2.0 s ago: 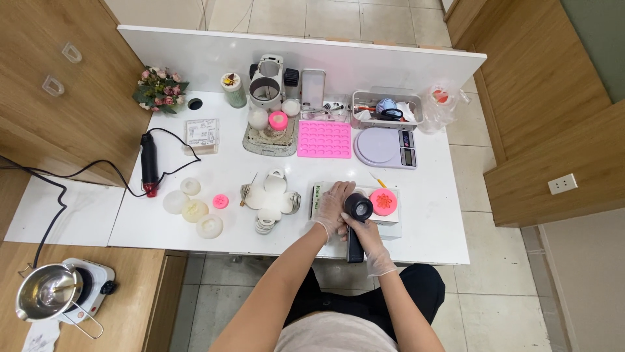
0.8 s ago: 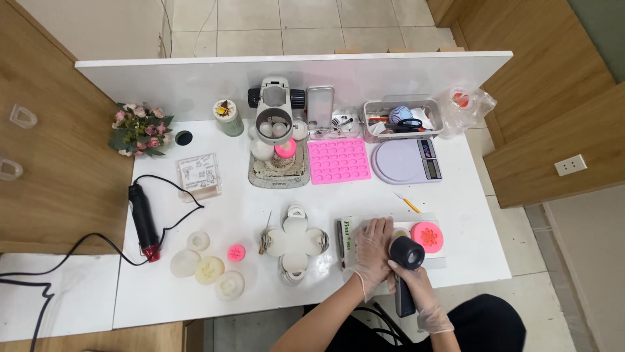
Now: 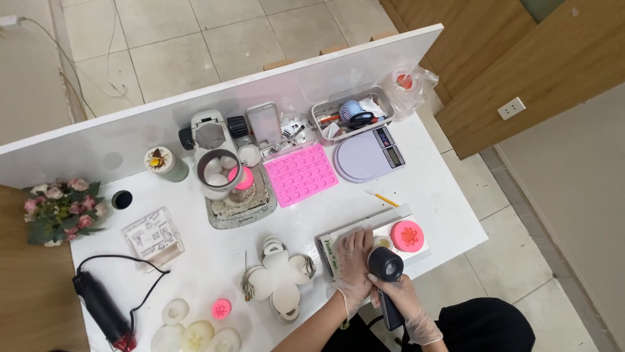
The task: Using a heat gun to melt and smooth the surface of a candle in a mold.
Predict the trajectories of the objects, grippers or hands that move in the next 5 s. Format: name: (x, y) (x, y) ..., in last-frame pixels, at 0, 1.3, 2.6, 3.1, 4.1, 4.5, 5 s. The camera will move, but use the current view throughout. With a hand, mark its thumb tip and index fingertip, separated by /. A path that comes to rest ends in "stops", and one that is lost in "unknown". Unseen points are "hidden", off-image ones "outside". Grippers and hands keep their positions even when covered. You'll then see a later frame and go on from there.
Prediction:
black handheld blower with round head: (387, 277) (387, 280) (383, 288) (387, 289) stops
right hand: (371, 277)/(373, 287) (370, 281)/(374, 292) (370, 294)/(371, 299) stops

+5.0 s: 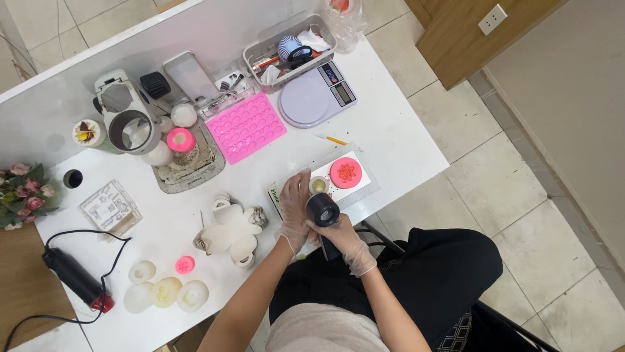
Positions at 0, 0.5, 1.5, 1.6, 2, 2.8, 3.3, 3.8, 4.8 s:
black handheld blower with round head: (324, 220) (324, 221) (361, 207) (365, 206) (374, 206) (368, 221) (356, 221) (331, 218) (319, 216)
left hand: (321, 201)/(305, 170) (318, 198)/(305, 171) (311, 201)/(295, 184) (302, 181)/(318, 189) unknown
right hand: (308, 224)/(312, 231) (307, 225)/(312, 232) (340, 208)/(338, 214) (347, 207)/(345, 212) (356, 207)/(353, 212) (350, 215)/(345, 219) (335, 225)/(338, 220) (322, 230)/(324, 214) (320, 228)/(323, 215)

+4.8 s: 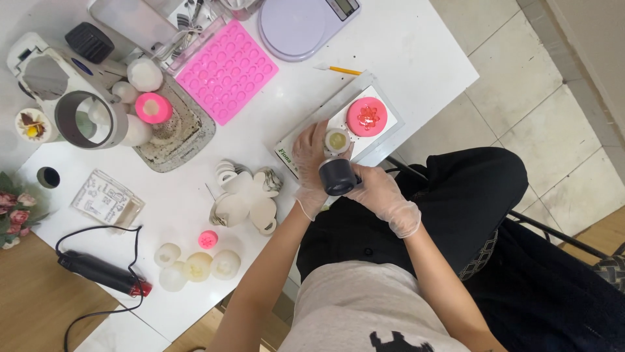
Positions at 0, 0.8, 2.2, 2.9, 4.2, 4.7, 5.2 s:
black handheld blower with round head: (339, 178) (332, 172) (347, 164) (351, 166) (357, 164) (353, 166) (382, 177)
left hand: (350, 147)/(323, 120) (351, 150)/(330, 119) (342, 153)/(330, 124) (340, 158)/(331, 128) (343, 166)/(337, 131) (344, 159)/(336, 132) (345, 155)/(327, 129)
right hand: (343, 192)/(343, 175) (313, 177)/(319, 186) (331, 160)/(330, 175) (334, 165)/(338, 178) (339, 165)/(342, 177) (336, 168)/(341, 179) (367, 173)/(353, 176)

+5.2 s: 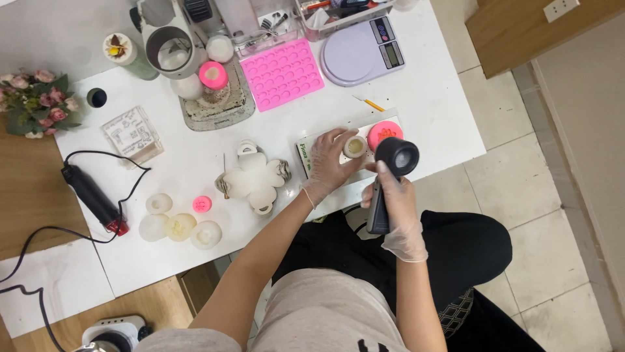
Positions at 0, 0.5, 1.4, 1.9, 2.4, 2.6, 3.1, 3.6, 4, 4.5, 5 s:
black handheld blower with round head: (391, 173) (384, 173) (359, 158) (359, 157) (360, 157) (360, 159) (360, 160) (361, 161) stops
right hand: (381, 163)/(366, 169) (403, 154)/(369, 180) (366, 141)/(349, 169) (364, 139)/(347, 167) (365, 137)/(349, 163) (363, 141)/(350, 165) (366, 141)/(348, 165) (367, 142)/(350, 167) (369, 142)/(351, 172) stops

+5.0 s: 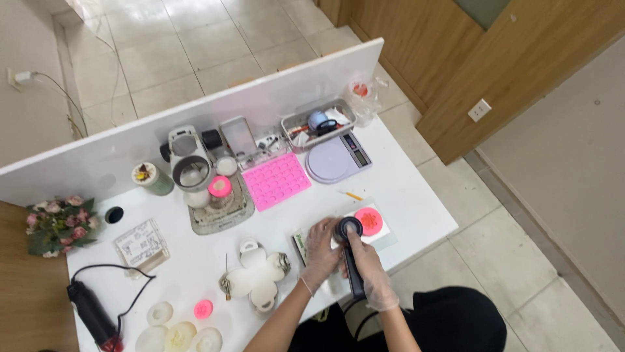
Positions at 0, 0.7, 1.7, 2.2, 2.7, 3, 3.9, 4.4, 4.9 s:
black handheld blower with round head: (351, 245) hidden hidden hidden (351, 231) (352, 232) (359, 246) (354, 235) (351, 231)
left hand: (344, 245)/(340, 218) (341, 242)/(339, 223) (342, 233)/(338, 221) (340, 228)/(340, 213) (351, 239)/(340, 214) stops

